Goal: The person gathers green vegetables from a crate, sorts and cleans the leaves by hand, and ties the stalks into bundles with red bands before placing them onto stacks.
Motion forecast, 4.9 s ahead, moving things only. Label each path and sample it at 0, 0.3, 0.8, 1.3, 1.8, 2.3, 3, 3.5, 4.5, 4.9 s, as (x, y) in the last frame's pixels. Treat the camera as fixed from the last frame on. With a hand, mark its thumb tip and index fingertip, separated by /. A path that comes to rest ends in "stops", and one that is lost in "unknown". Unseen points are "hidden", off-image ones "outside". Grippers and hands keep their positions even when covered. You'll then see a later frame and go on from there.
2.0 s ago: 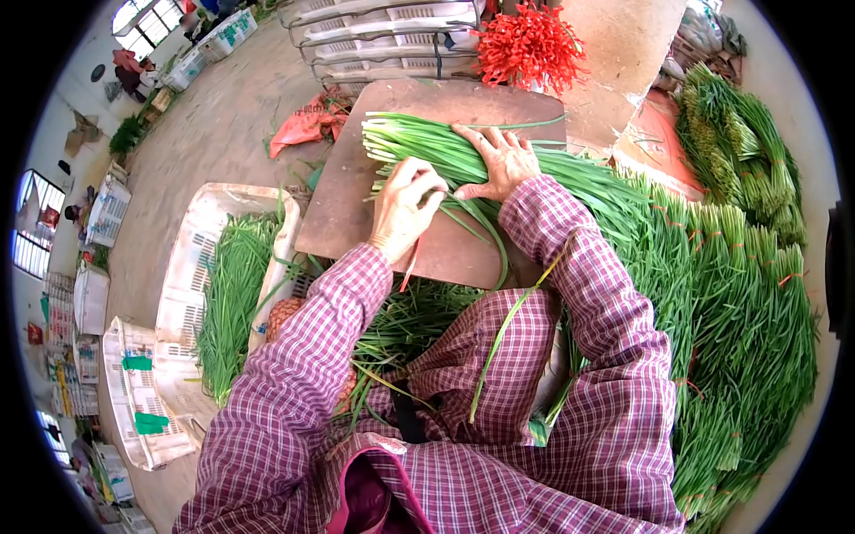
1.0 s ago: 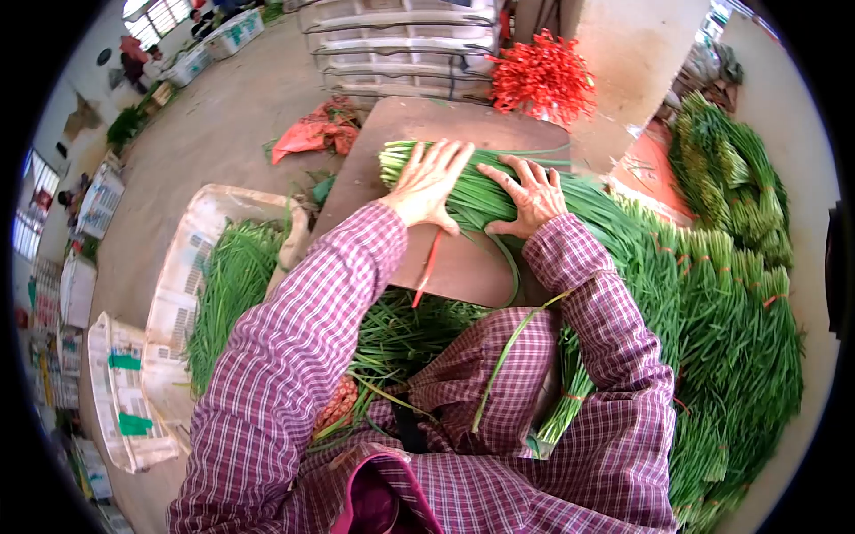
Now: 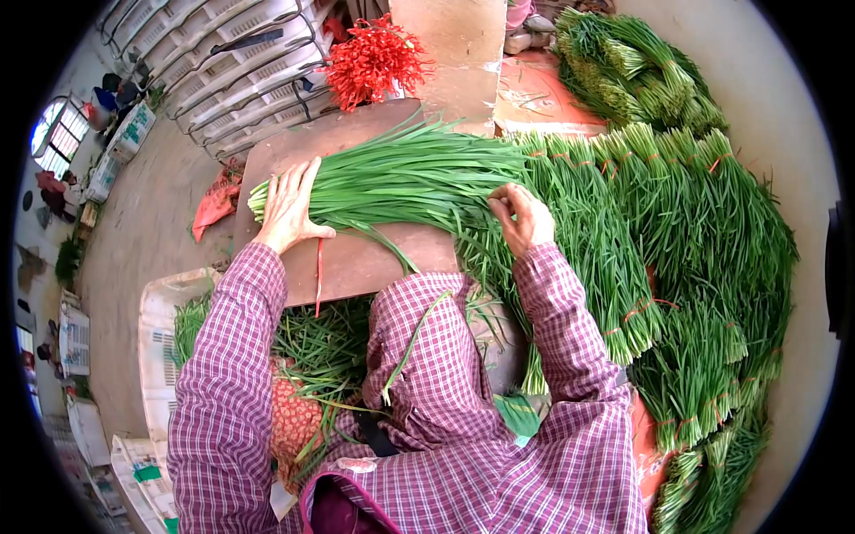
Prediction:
right hand: (493, 202)/(496, 200) (475, 209)/(478, 206) (455, 195)/(461, 192) (402, 254)/(389, 226) (310, 234)/(307, 225) (182, 410)/(177, 400) (224, 471)/(210, 462) (242, 484)/(222, 474) (166, 394)/(166, 386) (190, 347)/(198, 334)

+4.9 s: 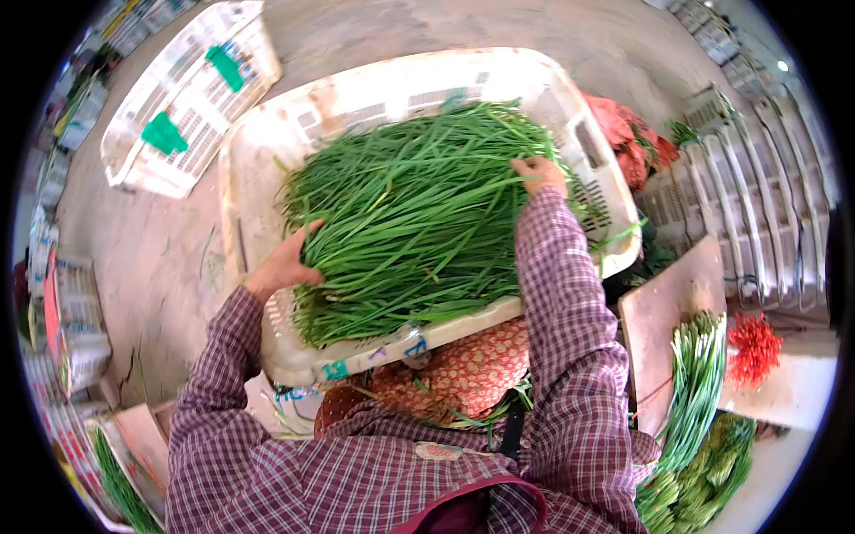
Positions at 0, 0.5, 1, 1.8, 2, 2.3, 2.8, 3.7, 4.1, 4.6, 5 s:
handful of green chives: hidden (384, 224) (386, 211) (392, 219) (397, 218) (390, 215) (363, 202) (658, 220) (665, 434) (643, 456) (648, 453)
left hand: (320, 279)/(324, 221) (319, 257)/(313, 211) (309, 255)/(306, 194) (327, 257)/(320, 213) (325, 255)/(325, 224) (324, 244)/(323, 227) (317, 257)/(322, 242) (328, 274)/(346, 235) (693, 396)/(674, 328) (606, 506)/(625, 451) (616, 478)/(621, 451)
right hand: (511, 161)/(522, 164) (473, 90)/(471, 70) (319, 256)/(299, 204) (324, 233)/(325, 203) (327, 235)/(326, 200) (329, 233)/(332, 204) (353, 177)/(364, 158) (782, 227)/(775, 195) (769, 388)/(768, 365) (721, 422)/(708, 355) (672, 468)/(697, 396)

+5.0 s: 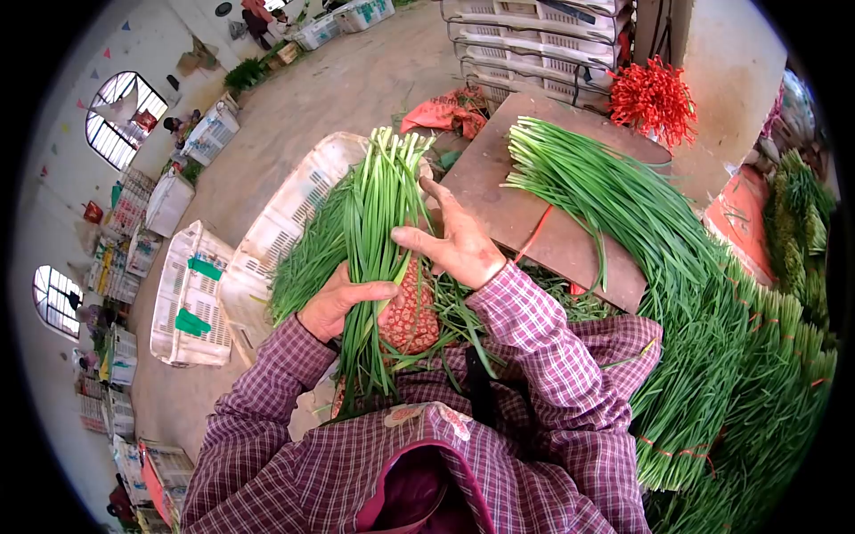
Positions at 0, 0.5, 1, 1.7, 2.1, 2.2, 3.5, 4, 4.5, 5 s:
handful of green chives: (377, 247) (372, 244) (358, 253) (348, 248) (334, 249) (335, 252) (340, 261) stops
left hand: (389, 289)/(395, 271) (375, 296)/(387, 265) (369, 302)/(375, 280) (350, 300)/(350, 275) (321, 273)/(324, 234) (322, 273)/(326, 233) (312, 282)/(335, 232) (297, 280)/(318, 229) (298, 281)/(320, 228) (315, 281)/(333, 235)
right hand: (401, 232)/(427, 180) (496, 184)/(484, 204) (493, 228)/(511, 182) (541, 196)/(556, 185) (447, 205)/(469, 210) (440, 205)/(461, 209) (464, 205)/(477, 204) (429, 216)/(452, 213) (442, 251)/(436, 228) (430, 253)/(436, 240)

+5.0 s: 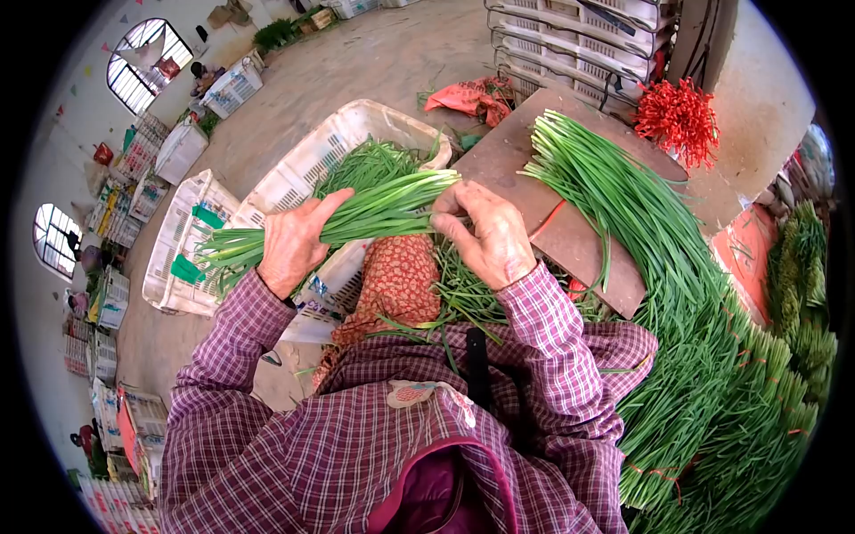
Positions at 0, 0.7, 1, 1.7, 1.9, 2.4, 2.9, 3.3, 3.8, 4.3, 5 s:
handful of green chives: (345, 218) (343, 216) (358, 218) (366, 223) (360, 224) (368, 227) (322, 226) (400, 183) (461, 223) (431, 234) (409, 164)
left hand: (321, 236)/(347, 191) (350, 260)/(353, 246) (365, 267)/(375, 248) (370, 271)/(377, 255) (362, 275)/(372, 257) (365, 281)/(374, 257) (323, 269)/(339, 243) (418, 223)/(405, 181) (384, 211)/(393, 188) (414, 142)/(467, 142) (371, 26)/(389, 40)
right hand: (443, 220)/(451, 208) (500, 209)/(511, 207) (436, 189)/(455, 182) (486, 156)/(489, 165) (526, 156)/(532, 159) (488, 177)/(498, 171) (655, 180)/(655, 180) (417, 221)/(448, 177) (456, 211)/(438, 201) (443, 214)/(395, 245) (427, 178)/(437, 129)

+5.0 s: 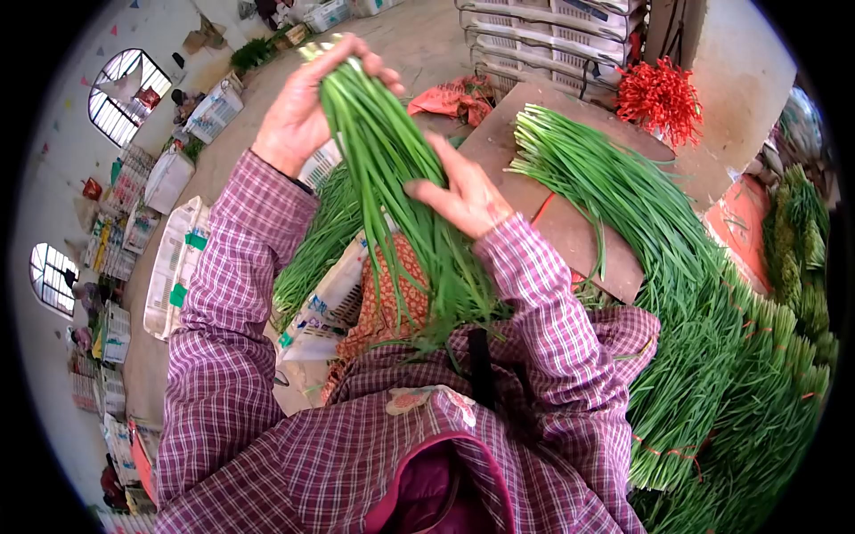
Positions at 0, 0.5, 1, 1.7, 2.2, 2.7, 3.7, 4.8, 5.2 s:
handful of green chives: (394, 174) (366, 172) (370, 180) (382, 184) (427, 260) (437, 272) (425, 281) (432, 285) (427, 293)
single yellowish chive leaf: hidden hidden hidden hidden (467, 282) (473, 289) (450, 278) (466, 231) (498, 199)
left hand: (342, 39)/(361, 51) (278, 53)/(290, 62) (295, 50)/(310, 60) (346, 68)/(359, 81) (392, 146)/(426, 136) (400, 159)/(419, 163) (395, 195)/(406, 179) (399, 212)/(410, 188) (409, 222)/(432, 197)
right hand: (413, 186)/(419, 136) (525, 240)/(525, 174) (448, 203)/(464, 191) (481, 170)/(502, 149) (449, 211)/(431, 228) (473, 220)/(484, 215) (547, 180)/(556, 173) (516, 243)/(520, 234) (576, 176)/(578, 171)

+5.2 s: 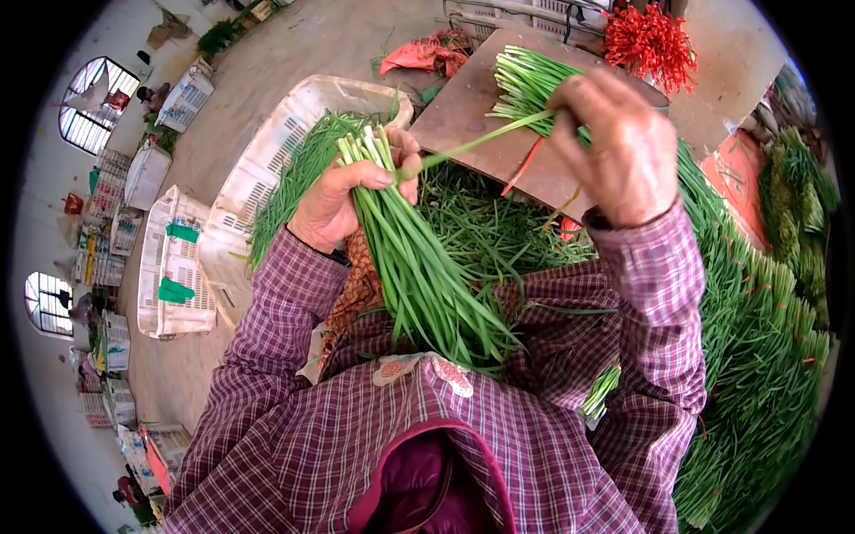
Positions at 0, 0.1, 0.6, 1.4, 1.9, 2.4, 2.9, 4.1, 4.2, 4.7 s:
handful of green chives: (407, 254) (398, 255) (386, 217) (360, 202) (364, 200) (386, 223) (372, 199) (381, 176) (381, 180) (391, 184)
single yellowish chive leaf: (481, 140) (530, 109) hidden hidden hidden hidden hidden hidden hidden hidden
left hand: (380, 174)/(405, 145) (367, 177)/(394, 148) (285, 121)/(285, 112) (258, 125)/(257, 120) (280, 114)/(282, 113) (382, 140)/(392, 143) (305, 91)/(315, 91) (343, 81)/(357, 81) (346, 83)/(357, 84) (367, 75)/(378, 79)
right hand: (571, 111)/(573, 104) (615, 85)/(615, 84) (480, 218)/(474, 209) (439, 219)/(429, 208) (431, 211)/(439, 205) (534, 178)/(539, 172) (527, 216)/(525, 210) (405, 176)/(412, 157) (405, 171)/(417, 152) (417, 159)/(430, 157)

